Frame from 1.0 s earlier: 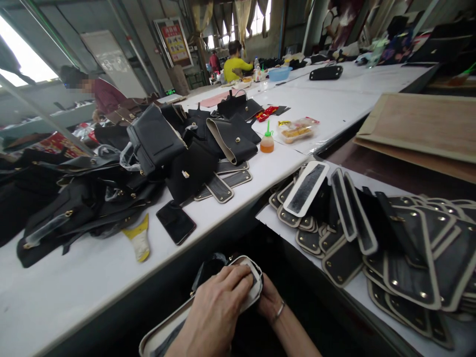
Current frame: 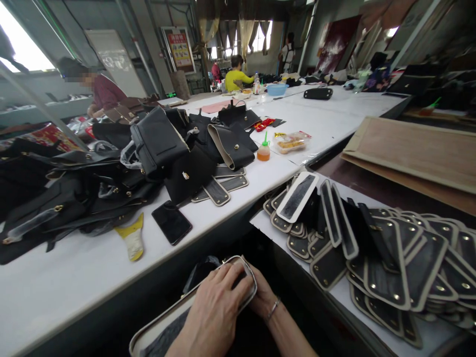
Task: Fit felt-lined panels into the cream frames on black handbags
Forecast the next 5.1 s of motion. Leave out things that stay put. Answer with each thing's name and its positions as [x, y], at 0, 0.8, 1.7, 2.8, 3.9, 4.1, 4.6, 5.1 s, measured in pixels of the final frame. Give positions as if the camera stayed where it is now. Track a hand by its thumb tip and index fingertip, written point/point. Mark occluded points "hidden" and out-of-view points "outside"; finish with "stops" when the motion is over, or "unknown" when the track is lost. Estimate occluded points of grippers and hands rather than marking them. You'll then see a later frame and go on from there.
black handbag with cream frame and felt-lined panel: [192, 313] [189, 320] [194, 322] [198, 317] [200, 313] [200, 317] [224, 293] [186, 333]
left hand: [234, 298]/[257, 282] [234, 306]/[256, 282] [222, 276]/[239, 262] [228, 278]/[248, 266] [227, 281]/[239, 265] [228, 281]/[239, 265] [226, 275]/[239, 262] [135, 295]/[160, 282]
right hand: [241, 259]/[233, 264] [257, 266]/[236, 261] [248, 263]/[233, 266] [240, 286]/[243, 265] [239, 266]/[229, 260] [236, 266]/[226, 262] [233, 264]/[231, 266] [231, 274]/[226, 261]

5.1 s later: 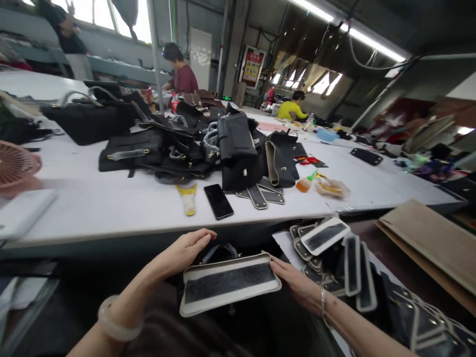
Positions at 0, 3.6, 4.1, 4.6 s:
left hand: [213, 236]/[219, 238] [247, 260]/[255, 265] [253, 265]/[265, 260] [254, 263]/[263, 262]

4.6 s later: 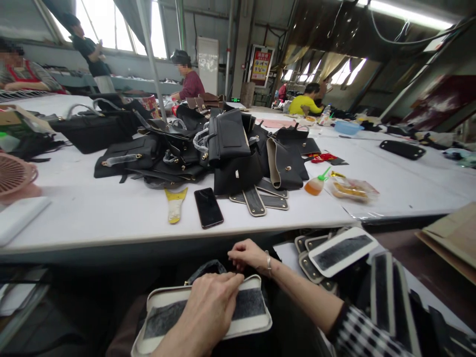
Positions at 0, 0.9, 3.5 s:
black handbag with cream frame and felt-lined panel: [205, 312] [210, 314] [179, 307]
left hand: [234, 288]/[247, 285] [226, 285]/[234, 293] unknown
right hand: [224, 253]/[227, 260] [241, 281]/[234, 285] [160, 292]/[157, 287]

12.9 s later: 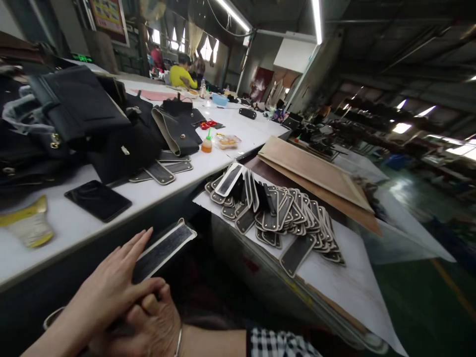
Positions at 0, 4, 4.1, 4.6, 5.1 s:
black handbag with cream frame and felt-lined panel: [141, 273] [157, 249] [157, 250] [162, 250] [162, 250]
yellow scraper with taped handle: [28, 223] [217, 226] [229, 226] [201, 242] [200, 245]
left hand: [158, 272]/[150, 229] [182, 241]/[204, 234] [183, 242]/[206, 234] [188, 236]/[205, 220] [189, 234]/[205, 218]
right hand: outside/[91, 339] [210, 235]/[213, 238] [220, 234]/[225, 236] [206, 238]/[208, 245] [205, 240]/[207, 249]

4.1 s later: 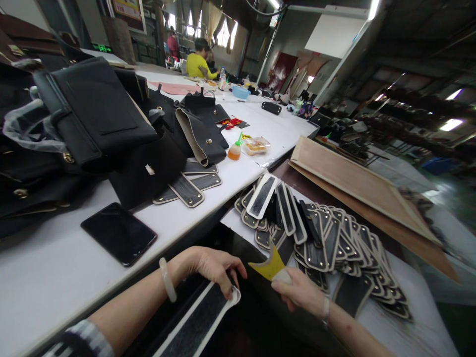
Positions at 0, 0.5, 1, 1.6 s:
black handbag with cream frame and felt-lined panel: [195, 319] [200, 315] [199, 315] [201, 311]
yellow scraper with taped handle: [273, 269] [249, 307] [246, 308] [242, 313]
left hand: [231, 318]/[249, 285] [233, 301]/[243, 259] [235, 297]/[243, 256] [230, 295]/[243, 254]
right hand: [265, 283]/[270, 284] [253, 298]/[259, 312] [251, 299]/[256, 316] [245, 304]/[253, 330]

